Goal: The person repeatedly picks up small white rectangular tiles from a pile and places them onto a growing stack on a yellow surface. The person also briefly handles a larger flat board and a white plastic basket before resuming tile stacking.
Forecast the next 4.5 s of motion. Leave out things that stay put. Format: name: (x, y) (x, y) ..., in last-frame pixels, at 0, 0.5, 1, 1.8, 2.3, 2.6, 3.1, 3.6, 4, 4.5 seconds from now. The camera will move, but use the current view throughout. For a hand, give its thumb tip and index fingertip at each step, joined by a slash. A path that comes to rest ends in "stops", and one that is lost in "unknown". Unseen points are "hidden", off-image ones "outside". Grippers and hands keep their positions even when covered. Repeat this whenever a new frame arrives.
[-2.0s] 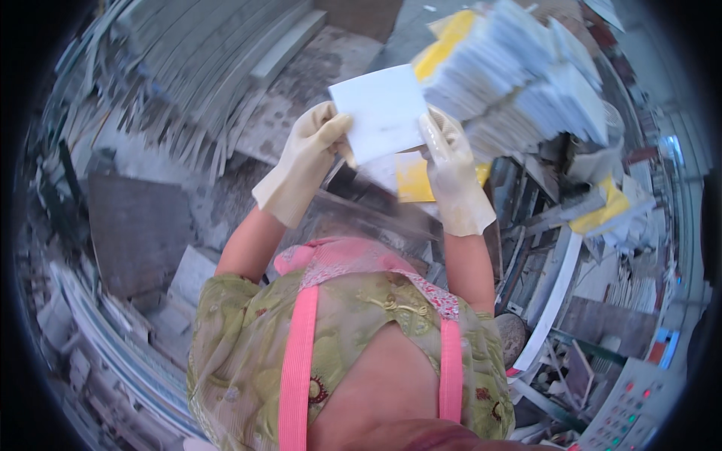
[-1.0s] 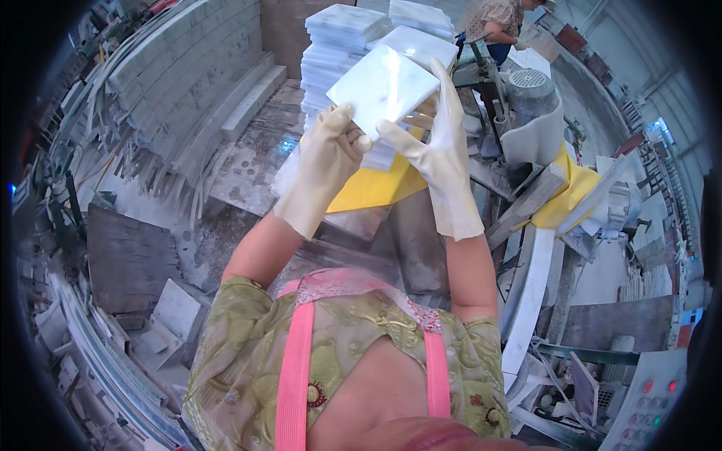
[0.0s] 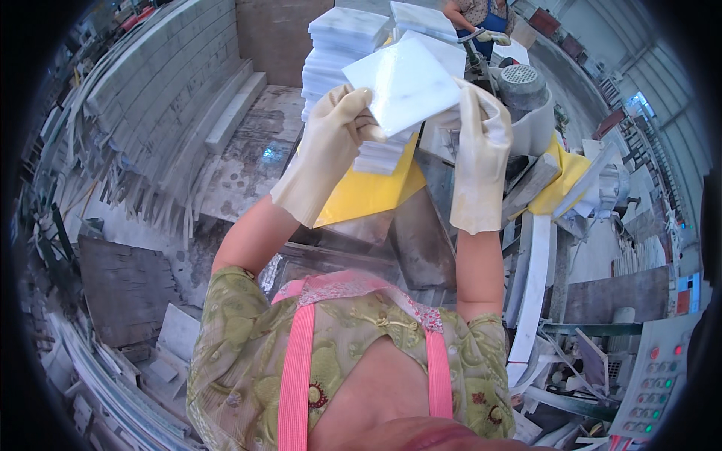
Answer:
white square marble tile: (403, 86) (433, 52) (416, 49) hidden hidden hidden hidden hidden hidden hidden
small bunch of white marble tiles: hidden hidden hidden (496, 380) (509, 357) (507, 360) (511, 301) (435, 224) (379, 194) (387, 203)
left hand: (359, 87)/(373, 93) (437, 49)/(447, 56) (372, 52)/(365, 21) (481, 245)/(500, 228) (490, 296)/(497, 291) (483, 303)/(487, 300) (528, 282)/(512, 291) (429, 232)/(435, 218) (375, 195)/(379, 187) (373, 194)/(381, 191)
right hand: (466, 91)/(455, 80) (457, 71)/(463, 50) (427, 85)/(436, 62) (476, 378)/(510, 381) (493, 361)/(527, 353) (493, 368)/(526, 359) (490, 312)/(536, 284) (426, 242)/(452, 195) (371, 216)/(395, 166) (426, 221)/(431, 210)

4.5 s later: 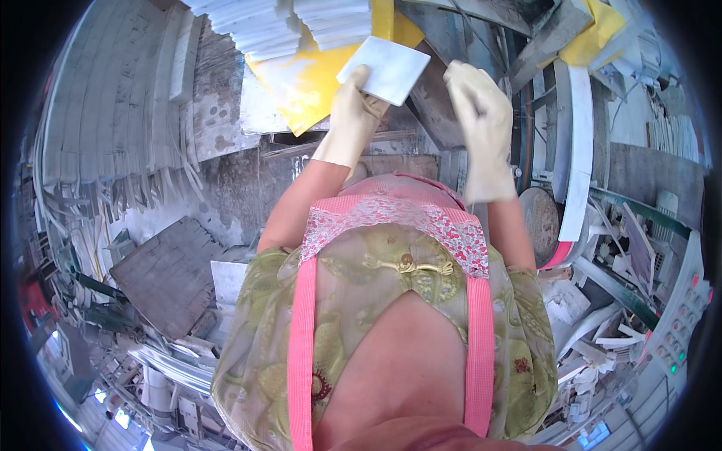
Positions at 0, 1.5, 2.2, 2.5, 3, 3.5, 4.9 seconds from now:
small bunch of white marble tiles: (385, 70) (266, 86) (263, 79) (271, 85) (305, 89) hidden hidden
small bunch of white marble tiles: hidden (558, 228) (559, 225) (569, 203) (585, 210) (328, 90) (319, 83)
left hand: (362, 65)/(372, 58) (250, 82)/(257, 82) (247, 68)/(251, 74) (256, 77)/(259, 80) (298, 75)/(295, 80) (312, 54)/(297, 66) (303, 54)/(286, 55)
right hand: (443, 85)/(447, 69) (546, 243)/(572, 231) (543, 236)/(572, 226) (557, 207)/(589, 201) (577, 206)/(588, 199) (328, 69)/(309, 76) (559, 202)/(581, 188)

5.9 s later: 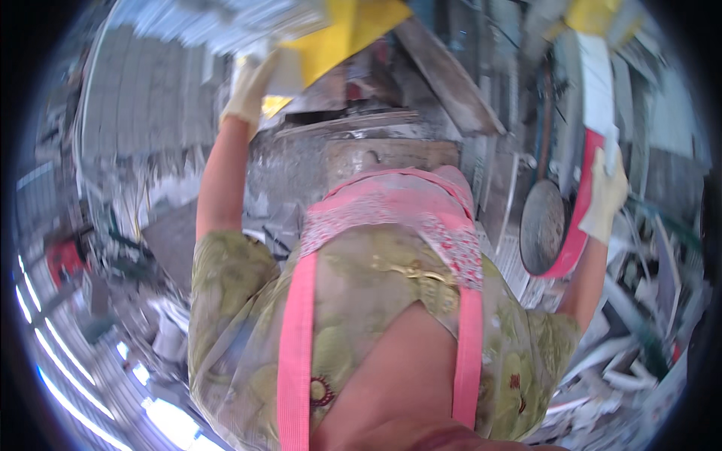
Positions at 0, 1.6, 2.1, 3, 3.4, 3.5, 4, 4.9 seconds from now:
small bunch of white marble tiles: (610, 150) (286, 57) (278, 56) stops
white square marble tile: hidden hidden (598, 144) (598, 144) (598, 144) (598, 144) (598, 144) (590, 159)
left hand: (277, 53)/(270, 51) (305, 67)/(271, 66) (306, 67)/(278, 61) (298, 62)/(272, 65) (301, 65)/(271, 58) (300, 65)/(269, 60) (287, 58)/(265, 53) (282, 59)/(268, 53)
right hand: (599, 147)/(609, 138) (316, 56)/(306, 53) (289, 60)/(284, 43) (300, 104)/(302, 34) (304, 106)/(308, 35) (303, 104)/(306, 37) (578, 155)/(596, 163) (576, 181)/(605, 167)

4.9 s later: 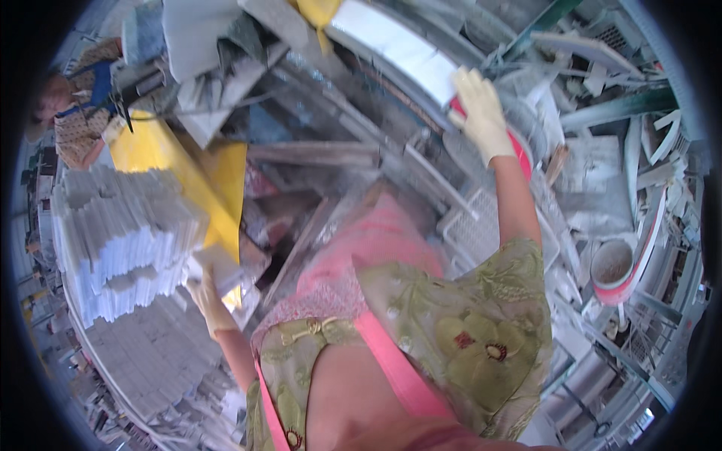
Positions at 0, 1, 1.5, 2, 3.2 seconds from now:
white square marble tile: (442, 82) (400, 38) (225, 236) (204, 264) (201, 271)
left hand: (208, 265)/(198, 265) (214, 262)/(207, 276) (212, 255)/(212, 272) (216, 269)/(203, 260) (206, 267)/(191, 282)
right hand: (455, 107)/(455, 71) (412, 55)/(414, 37) (222, 237)/(234, 231) (237, 289)/(224, 256) (396, 70)/(397, 61)

